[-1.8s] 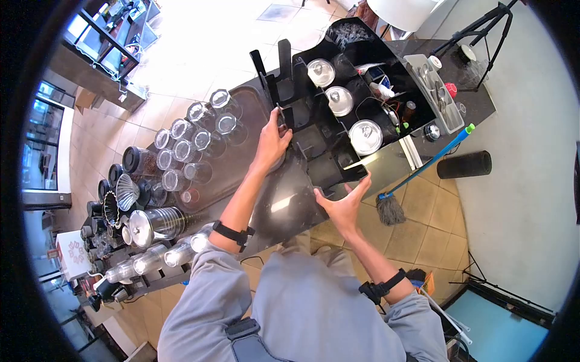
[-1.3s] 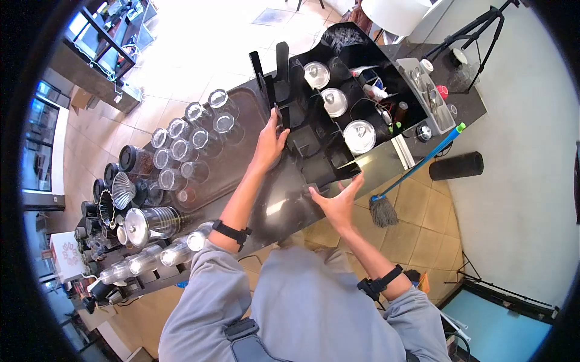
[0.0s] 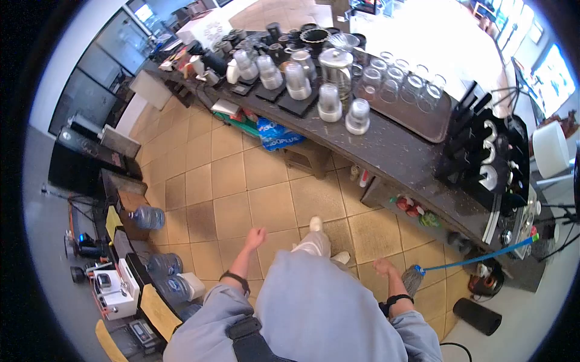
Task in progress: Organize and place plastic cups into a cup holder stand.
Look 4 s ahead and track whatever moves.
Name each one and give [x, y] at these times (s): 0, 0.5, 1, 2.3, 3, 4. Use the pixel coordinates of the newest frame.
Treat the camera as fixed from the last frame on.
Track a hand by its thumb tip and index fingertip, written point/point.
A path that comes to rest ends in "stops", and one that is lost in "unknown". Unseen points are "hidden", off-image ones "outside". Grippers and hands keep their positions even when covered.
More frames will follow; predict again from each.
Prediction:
left hand: [265, 228]/[264, 237] [236, 242]/[239, 246] [224, 170]/[228, 172] [237, 74]/[240, 64] [235, 72]/[238, 63] [226, 59]/[252, 63]
right hand: [373, 268]/[374, 269] [341, 229]/[342, 232] [288, 186]/[291, 190] [240, 76]/[255, 62] [236, 73]/[251, 59] [218, 71]/[249, 67]

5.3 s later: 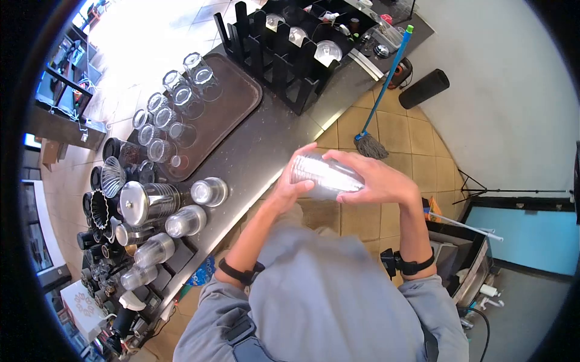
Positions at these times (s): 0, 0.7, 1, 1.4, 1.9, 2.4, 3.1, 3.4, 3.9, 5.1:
stack of clear plastic cups: [326, 176] [264, 118] [261, 117] [262, 123] [260, 123] [281, 109] [265, 120] [256, 126] [270, 125] [267, 130]
few nested clear plastic cups: hidden [339, 24] [301, 51] [293, 85] [292, 85] [263, 56] [263, 56] [263, 56] hidden hidden
few nested clear plastic cups: hidden hidden hidden hidden hidden hidden [329, 40] [302, 65] [292, 79] [292, 79]
left hand: [314, 185]/[314, 146] [246, 123]/[240, 106] [243, 123]/[234, 110] [241, 135]/[236, 117] [239, 135]/[233, 116] [271, 118]/[259, 99] [249, 124]/[243, 110] [240, 130]/[233, 118] [251, 128]/[245, 116] [248, 132]/[247, 122]
right hand: [343, 200]/[329, 155] [356, 62]/[324, 33] [317, 66]/[293, 52] [307, 89]/[298, 82] [306, 94]/[300, 78] [296, 107]/[268, 84] [341, 57]/[309, 34] [314, 68]/[293, 53] [297, 63]/[296, 52] [323, 68]/[299, 43]

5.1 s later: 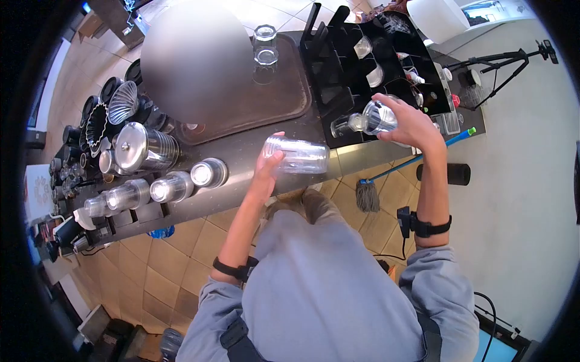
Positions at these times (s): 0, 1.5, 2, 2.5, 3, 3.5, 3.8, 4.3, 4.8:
stack of clear plastic cups: [296, 156] [325, 169] [302, 160] [313, 163] [386, 154] [362, 119] [354, 122] stops
few nested clear plastic cups: [381, 118] [348, 123] [348, 123] hidden hidden hidden hidden hidden hidden
few nested clear plastic cups: hidden hidden [372, 117] [354, 121] [354, 121] hidden hidden hidden hidden
left hand: [280, 153]/[283, 135] [308, 163]/[311, 142] [287, 158]/[288, 137] [297, 159]/[301, 138] [344, 169]/[345, 141] [296, 174]/[301, 157] [275, 184]/[280, 184] [250, 211]/[255, 223] [158, 245]/[162, 243]
right hand: [384, 136]/[379, 95] [354, 203]/[345, 149] [380, 137]/[367, 97] [344, 158]/[342, 129] [382, 174]/[389, 122] [368, 133]/[359, 103] [362, 107]/[367, 106] [284, 214]/[286, 210] [195, 243]/[188, 240]

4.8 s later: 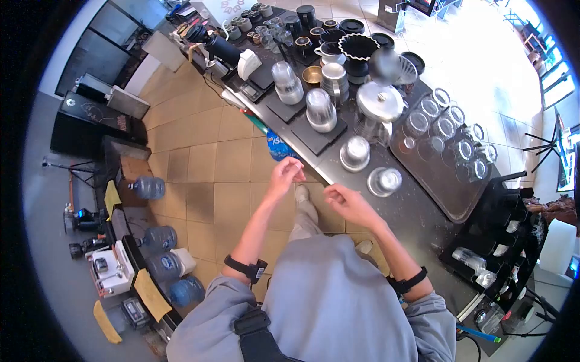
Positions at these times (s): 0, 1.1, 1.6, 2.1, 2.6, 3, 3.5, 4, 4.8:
stack of clear plastic cups: [287, 83] [284, 79] [279, 82] [263, 72] [254, 79] [307, 139] [416, 300] [455, 281] [475, 239]
left hand: [296, 161]/[300, 165] [271, 75]/[280, 80] [266, 75]/[279, 83] [253, 70]/[264, 71] [233, 77]/[268, 72] [282, 141]/[320, 122] [398, 294]/[423, 254] [440, 279]/[460, 252] [463, 237]/[466, 209]
right hand: [331, 202]/[327, 193] [279, 99]/[302, 81] [277, 99]/[296, 76] [257, 88]/[281, 66] [244, 109]/[270, 69] [295, 171]/[354, 124] [407, 325]/[437, 289] [442, 310]/[465, 275] [498, 254]/[508, 226]

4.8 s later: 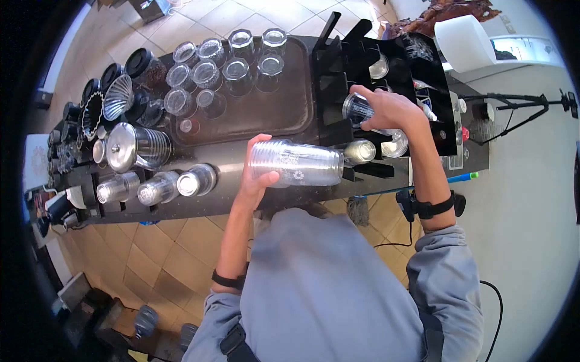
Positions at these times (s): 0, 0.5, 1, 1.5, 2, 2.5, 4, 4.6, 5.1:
stack of clear plastic cups: [296, 164] [281, 162] [299, 164] [316, 175] [285, 151] [275, 163] [283, 167] [292, 168] [331, 182]
few nested clear plastic cups: [360, 108] [338, 116] [342, 116] [342, 116] [342, 116] hidden hidden hidden hidden
few nested clear plastic cups: hidden hidden hidden hidden [392, 115] [342, 113] [336, 116] hidden hidden
few nested clear plastic cups: hidden hidden hidden hidden hidden hidden [370, 102] [345, 114] [345, 114]
left hand: [278, 176]/[268, 135] [262, 175]/[252, 137] [280, 175]/[274, 131] [307, 181]/[309, 141] [269, 153]/[267, 127] [258, 165]/[255, 139] [272, 167]/[272, 137] [275, 159]/[282, 138] [327, 165]/[336, 153]
right hand: [368, 128]/[355, 88] [345, 123]/[330, 106] [349, 151]/[346, 124] [327, 203]/[322, 151] [390, 130]/[387, 90] [349, 118]/[353, 92] [367, 117]/[363, 79] [346, 132]/[353, 128] [329, 213]/[338, 156]

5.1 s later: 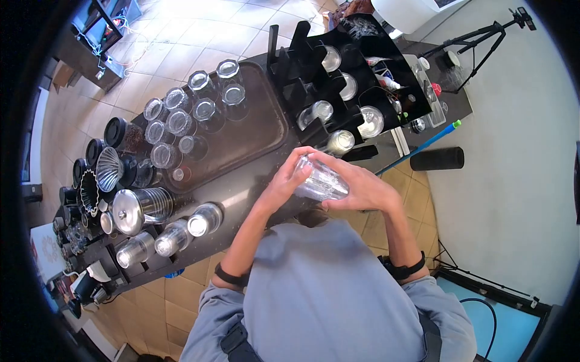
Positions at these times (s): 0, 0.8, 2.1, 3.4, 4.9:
stack of clear plastic cups: [318, 179] [274, 173] [346, 178] [310, 112] [310, 112]
few nested clear plastic cups: hidden [342, 99] [318, 114] hidden hidden
left hand: [309, 166]/[315, 152] [243, 167]/[253, 154] [330, 181]/[333, 144] [247, 220]/[252, 241] [130, 258]/[128, 248]
right hand: [328, 207]/[317, 154] [349, 114]/[328, 81] [351, 210]/[336, 150] [309, 216]/[315, 222] [152, 265]/[141, 237]

